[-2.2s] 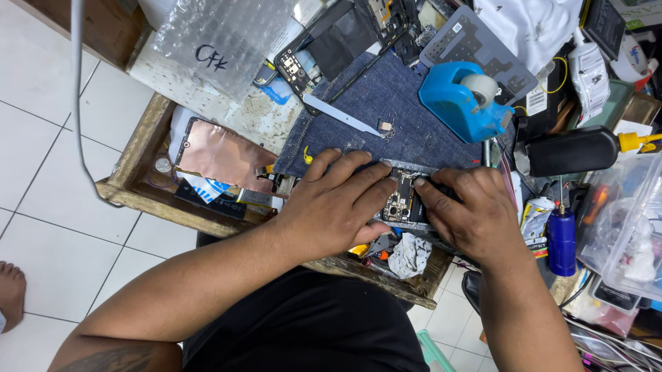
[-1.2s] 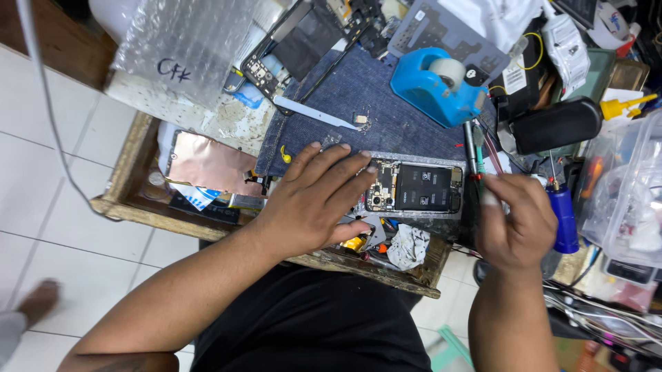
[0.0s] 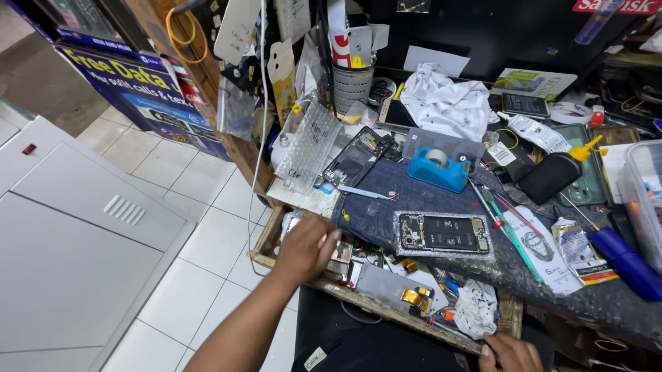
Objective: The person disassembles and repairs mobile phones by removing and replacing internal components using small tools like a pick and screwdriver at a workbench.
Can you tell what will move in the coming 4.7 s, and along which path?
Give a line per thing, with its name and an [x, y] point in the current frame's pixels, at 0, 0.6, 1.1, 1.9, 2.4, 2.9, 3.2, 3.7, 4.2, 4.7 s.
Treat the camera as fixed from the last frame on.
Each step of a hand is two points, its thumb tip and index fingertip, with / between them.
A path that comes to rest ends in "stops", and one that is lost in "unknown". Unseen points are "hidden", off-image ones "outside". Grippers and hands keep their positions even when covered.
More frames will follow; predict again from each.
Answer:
black phone mid-frame: [357, 158] [375, 174] [363, 152] [340, 191] [355, 195] [373, 211] [387, 203] [388, 218] [397, 222] [429, 223]
left hand: [336, 234]/[332, 231] [374, 203]/[356, 169] [370, 174]/[342, 133] [348, 212]/[327, 166] [354, 222]/[354, 164] [366, 238]/[381, 178] [373, 244]/[389, 201] [395, 237]/[407, 244] [406, 245]/[420, 234] [444, 244]/[457, 233]
right hand: [486, 346]/[488, 335] [495, 371]/[493, 360] outside/[496, 362] [489, 352]/[488, 342] [461, 298]/[463, 287] [382, 261]/[401, 216] [387, 254]/[411, 213] [394, 262]/[415, 224] [423, 245]/[427, 222] [451, 247]/[461, 221]

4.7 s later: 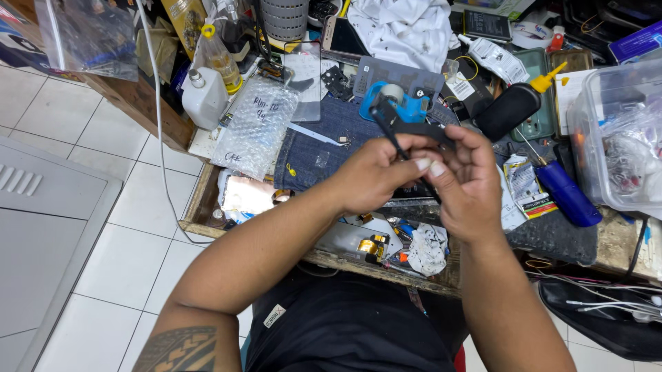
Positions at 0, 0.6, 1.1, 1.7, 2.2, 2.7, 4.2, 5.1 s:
black phone mid-frame: [412, 139] [430, 179] [380, 193] [377, 193] [382, 195] [398, 195] [411, 195] [406, 192]
opened phone body with battery: [414, 191] [414, 191] [414, 191] [399, 204] [399, 212] stops
small bubble wrap pad: [443, 179] [443, 179] [443, 179] [443, 179] [443, 179] [395, 153] [452, 171] [423, 146]
left hand: [427, 164]/[440, 150] [352, 178]/[349, 161] [344, 229]/[337, 183] [349, 226]/[345, 181] [350, 223]/[352, 180] [392, 219]/[391, 172] [379, 203]/[399, 178] [364, 200]/[375, 185]
right hand: [434, 167]/[447, 136] [446, 216]/[453, 176] [410, 221]/[396, 182] [408, 218]/[386, 179] [413, 224]/[407, 179] [432, 218]/[431, 186] [442, 221]/[440, 197] [431, 214]/[442, 194]

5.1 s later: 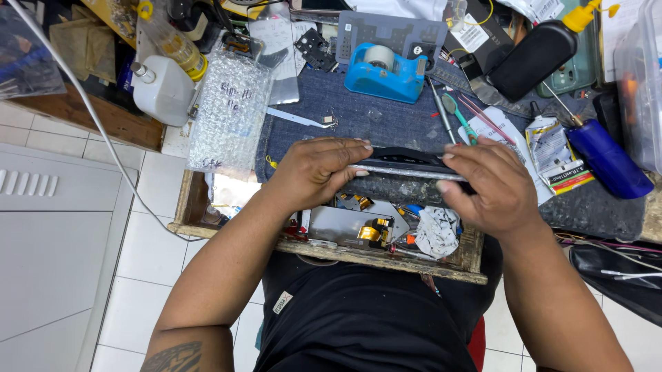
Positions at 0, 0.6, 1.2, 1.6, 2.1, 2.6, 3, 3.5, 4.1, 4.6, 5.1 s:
black phone mid-frame: [405, 157] [397, 154] [379, 156] [393, 161] [401, 166] [402, 164] [415, 172] [401, 168] [392, 172] [403, 174] [397, 178]
opened phone body with battery: [405, 166] [397, 162] [380, 161] [393, 167] [401, 170] [402, 169] [415, 178] [400, 174] [392, 176] [403, 179] [397, 182]
small bubble wrap pad: [405, 173] [395, 167] [380, 166] [391, 171] [398, 189] [409, 201] [409, 216] [387, 191] [397, 194] [405, 196] [404, 207]
left hand: [358, 171]/[369, 152] [374, 172]/[381, 154] [361, 168]/[361, 149] [375, 185]/[380, 154] [358, 168]/[359, 158] [386, 198]/[413, 180] [385, 203]/[397, 194] [369, 211]/[368, 172] [372, 195]/[378, 183] [376, 210]/[385, 183] [368, 196]/[381, 177]
right hand: [437, 181]/[450, 157] [415, 172]/[410, 158] [414, 175]/[413, 157] [412, 179]/[407, 161] [448, 187]/[456, 175] [430, 197]/[443, 184] [427, 209]/[444, 191] [428, 187]/[419, 167] [407, 189]/[402, 182] [434, 188]/[434, 179] [446, 189]/[444, 183]

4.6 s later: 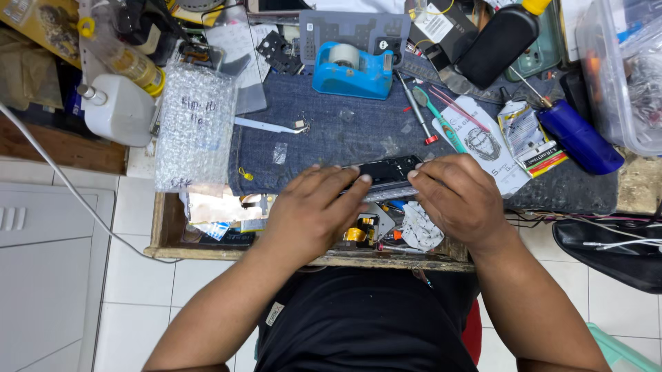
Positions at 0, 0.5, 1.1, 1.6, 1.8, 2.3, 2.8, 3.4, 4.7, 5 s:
black phone mid-frame: [383, 172] [377, 177] [373, 183] [368, 188] [362, 195] [357, 196] [370, 146] [474, 98] [386, 150] [407, 151]
opened phone body with battery: [383, 177] [376, 180] [373, 187] [368, 191] [361, 199] [357, 199] [370, 149] [474, 98] [386, 150] [407, 151]
small bubble wrap pad: [387, 193] [389, 204] [376, 222] [356, 232] [360, 242] [361, 252] [407, 195] [441, 112] [362, 137] [424, 211]
light blue tweezers: [267, 126] [267, 126] [267, 126] [267, 126] [267, 126] [267, 126] [267, 126] [267, 126] [285, 92] [266, 57]
left hand: [360, 210]/[366, 182] [351, 197]/[361, 178] [330, 184]/[348, 178] [340, 187]/[346, 182] [356, 212]/[342, 189] [341, 201]/[333, 188] [359, 180]/[367, 165] [257, 162]/[257, 146] [273, 101]/[272, 93] [265, 76]/[255, 67]
right hand: [415, 182]/[413, 173] [427, 182]/[423, 176] [408, 214]/[408, 205] [392, 237]/[394, 222] [402, 225]/[408, 206] [407, 225]/[419, 215] [409, 187]/[398, 150] [519, 80]/[488, 45] [383, 123]/[382, 88] [511, 136]/[523, 113]

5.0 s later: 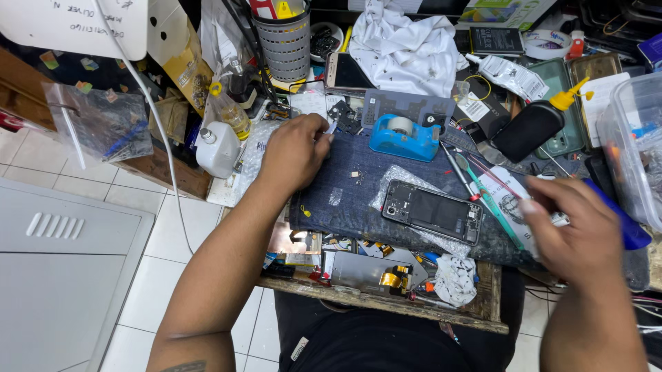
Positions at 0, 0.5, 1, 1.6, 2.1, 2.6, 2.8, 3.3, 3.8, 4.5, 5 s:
black phone mid-frame: [431, 213] [431, 213] [426, 208] [428, 218] [429, 218] [429, 228] [428, 226] [413, 232] stops
opened phone body with battery: [431, 213] [431, 213] [426, 208] [428, 218] [429, 218] [429, 230] [428, 228] [413, 232] stops
small bubble wrap pad: [424, 205] [424, 205] [424, 205] [424, 205] [424, 205] [424, 205] [436, 253] [424, 235] [424, 235] hidden hidden
light blue tweezers: [332, 127] [335, 134] [316, 171] stops
silver screwdriver with red cap: [458, 172] [458, 172] [458, 172] [472, 170] [549, 156] [503, 276] [496, 267] [512, 241] [363, 159] [310, 155] [308, 156]
left hand: [328, 140]/[322, 133] [329, 148]/[322, 142] [387, 230]/[417, 182] [388, 239]/[421, 193] [393, 245]/[436, 192] [386, 244]/[435, 201] [387, 247]/[429, 202] [358, 235]/[361, 203] [345, 244]/[347, 227] [384, 267]/[383, 232] [383, 267]/[375, 223]
right hand: [522, 204]/[532, 188] [551, 234]/[554, 222] [470, 187]/[452, 185] [483, 191]/[463, 187] [554, 168]/[569, 164] [479, 278]/[485, 277] [466, 271]/[476, 270] [535, 258]/[536, 246] [406, 174]/[417, 148] [372, 182]/[379, 149] [369, 181]/[379, 151]

